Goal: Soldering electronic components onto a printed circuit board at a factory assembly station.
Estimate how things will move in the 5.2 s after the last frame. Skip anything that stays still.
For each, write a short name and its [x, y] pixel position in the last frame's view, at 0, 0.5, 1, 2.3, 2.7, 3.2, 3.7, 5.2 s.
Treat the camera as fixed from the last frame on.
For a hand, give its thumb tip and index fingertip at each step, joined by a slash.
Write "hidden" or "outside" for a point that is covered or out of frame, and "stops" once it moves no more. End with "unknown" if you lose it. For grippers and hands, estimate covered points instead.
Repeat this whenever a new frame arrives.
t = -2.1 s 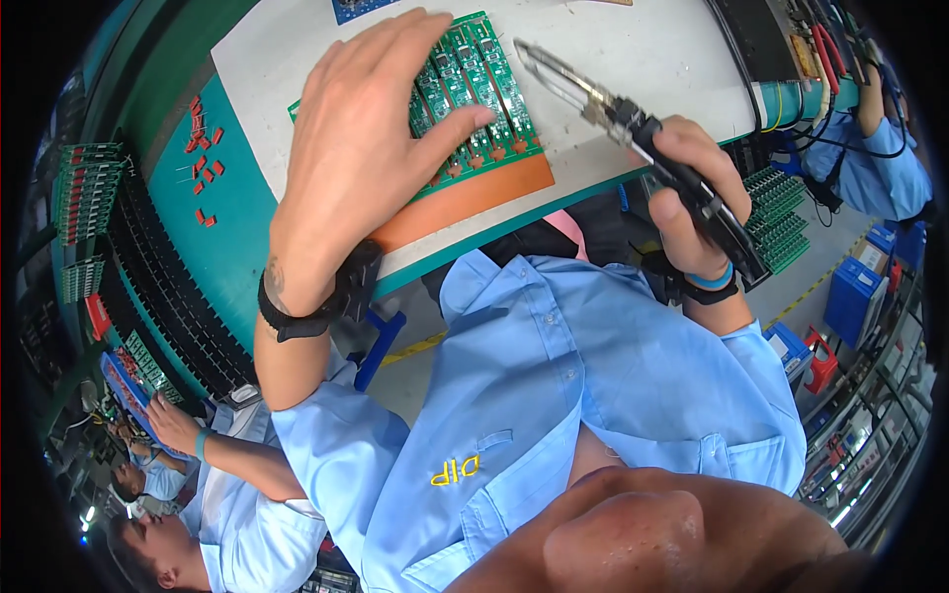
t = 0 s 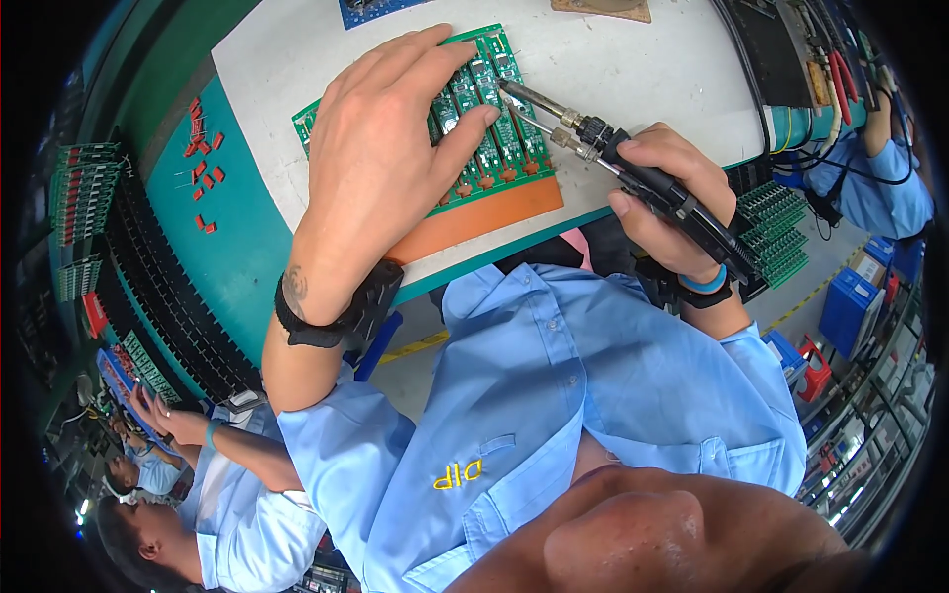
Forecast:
black soldering iron with solder feeder: [630, 163] [635, 166] [648, 166] [632, 156] [659, 164] [681, 167] [669, 174] [607, 175]
right hand: [611, 197]/[622, 146] [615, 197]/[623, 147] [626, 202]/[640, 151] [610, 194]/[623, 139] [636, 199]/[656, 143] [658, 203]/[698, 139] [646, 213]/[673, 160] [591, 206]/[593, 154]

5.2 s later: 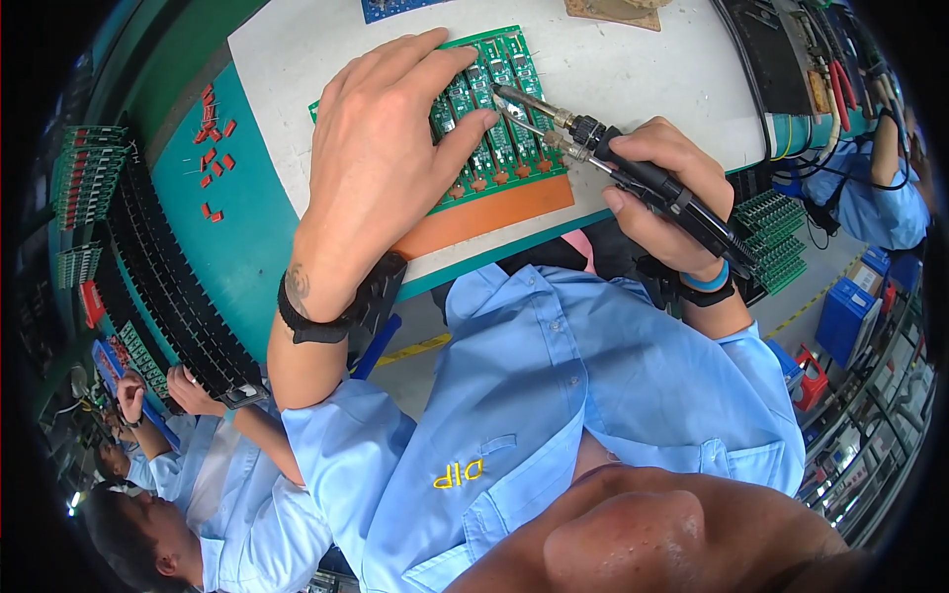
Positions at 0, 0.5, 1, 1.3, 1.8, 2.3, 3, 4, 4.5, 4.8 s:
black soldering iron with solder feeder: [626, 163] [626, 178] [613, 168] [629, 168] [599, 169] [588, 170] [610, 178] [596, 187] [557, 165] [553, 166]
left hand: [468, 111]/[462, 53] [463, 117]/[455, 58] [461, 119]/[448, 61] [461, 119]/[445, 60] [437, 121]/[431, 64] [432, 123]/[427, 64] [450, 141]/[432, 85] [415, 134]/[400, 71] [403, 134]/[390, 76] [403, 136]/[388, 80]
right hand: [609, 193]/[614, 142] [610, 210]/[617, 163] [598, 201]/[604, 147] [608, 203]/[614, 152] [589, 202]/[589, 151] [582, 202]/[579, 151] [561, 235]/[608, 143] [582, 225]/[587, 162] [548, 199]/[541, 143] [544, 201]/[537, 141]

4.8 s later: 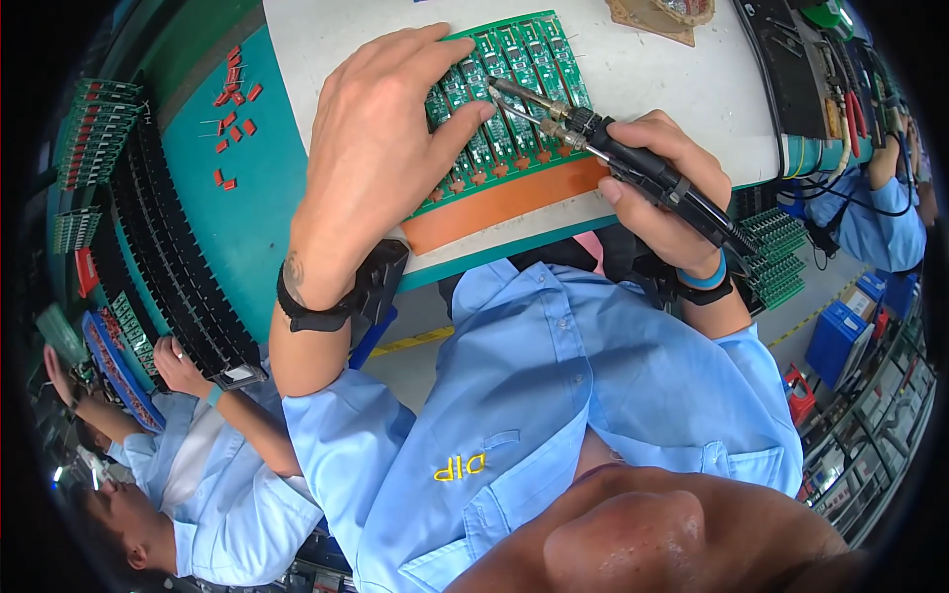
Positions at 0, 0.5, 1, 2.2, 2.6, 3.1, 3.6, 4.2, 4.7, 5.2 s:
black soldering iron with solder feeder: [618, 151] [629, 154] [600, 156] [610, 179] [591, 174] [583, 164] [740, 95] [568, 171] [550, 162] [549, 167]
left hand: [468, 103]/[462, 44] [465, 103]/[461, 42] [439, 112]/[433, 49] [442, 125]/[424, 65] [423, 124]/[412, 63] [428, 121]/[419, 58] [440, 125]/[426, 63] [408, 132]/[396, 72] [402, 132]/[392, 76] unknown
right hand: [604, 184]/[608, 125] [612, 189]/[619, 129] [589, 189]/[588, 136] [595, 212]/[599, 160] [574, 206]/[573, 150] [574, 194]/[573, 143] [697, 120]/[731, 79] [558, 205]/[554, 153] [542, 199]/[535, 145] [541, 202]/[532, 146]

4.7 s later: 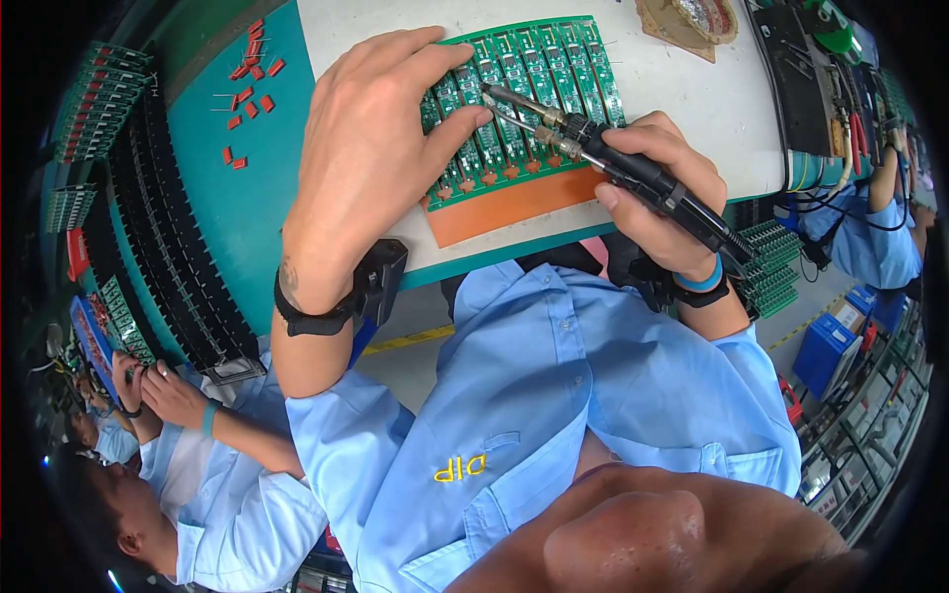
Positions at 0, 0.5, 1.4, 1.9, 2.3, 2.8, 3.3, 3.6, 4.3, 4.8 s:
black soldering iron with solder feeder: [614, 156] [613, 160] [683, 202] [591, 176] [576, 178] [580, 182] [581, 184] [596, 189] [545, 186] [540, 188]
right hand: [600, 191]/[604, 137] [598, 194]/[601, 138] [670, 224]/[710, 160] [581, 208]/[581, 152] [565, 209]/[566, 154] [569, 212]/[568, 157] [572, 210]/[569, 157] [583, 219]/[586, 160] [537, 219]/[531, 163] [532, 222]/[522, 166]

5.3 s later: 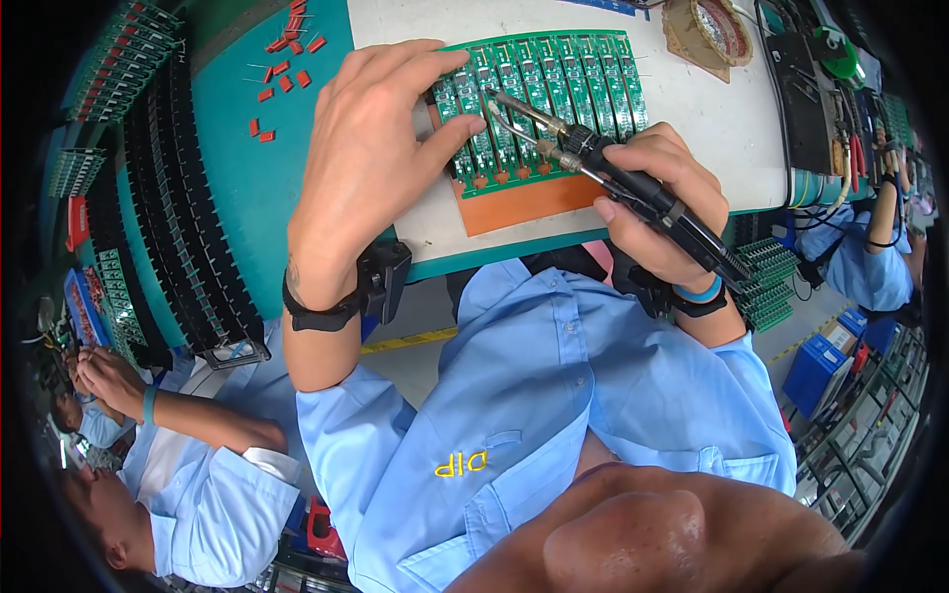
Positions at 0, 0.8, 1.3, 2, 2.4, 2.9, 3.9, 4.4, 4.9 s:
black soldering iron with solder feeder: [618, 175] [719, 166] [628, 209] [705, 213] [701, 271] [665, 336] [778, 281] [731, 212] [599, 186]
left hand: [461, 120]/[455, 61] [457, 135]/[454, 70] [446, 143]/[435, 69] [392, 235]/[364, 165] [386, 305]/[349, 223] [365, 336]/[327, 269] [457, 237]/[431, 115] [458, 134]/[443, 55] [437, 130]/[429, 56]
right hand: [605, 204]/[610, 150] [672, 202]/[731, 144] [602, 246]/[626, 185] [677, 261]/[721, 205] [670, 303]/[717, 253] [626, 343]/[676, 301] [740, 291]/[789, 240] [705, 239]/[729, 183] [583, 216]/[586, 166]

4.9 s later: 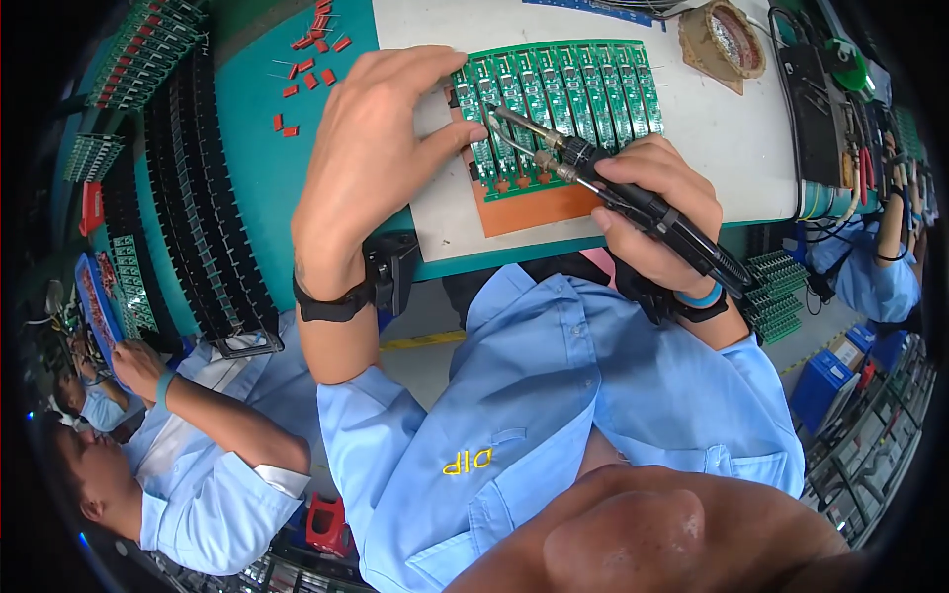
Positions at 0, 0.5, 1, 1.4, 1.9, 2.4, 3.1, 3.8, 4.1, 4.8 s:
black soldering iron with solder feeder: [615, 188] [679, 176] [657, 264] [667, 278] [664, 177] [645, 270] [635, 242] [607, 176] [601, 178] [598, 184]
left hand: [463, 130]/[458, 59] [484, 137]/[492, 81] [463, 248]/[469, 200] [467, 260]/[463, 215] [502, 144]/[497, 59] [429, 220]/[402, 143] [434, 187]/[415, 113] [463, 137]/[466, 61] [460, 139]/[463, 64] [462, 144]/[456, 73]
right hand: [600, 216]/[604, 168] [633, 206]/[665, 161] [618, 289]/[654, 254] [620, 298]/[659, 262] [631, 200]/[663, 159] [626, 296]/[641, 256] [608, 275]/[627, 216] [595, 205]/[597, 154] [588, 206]/[590, 155] [585, 209]/[585, 159]

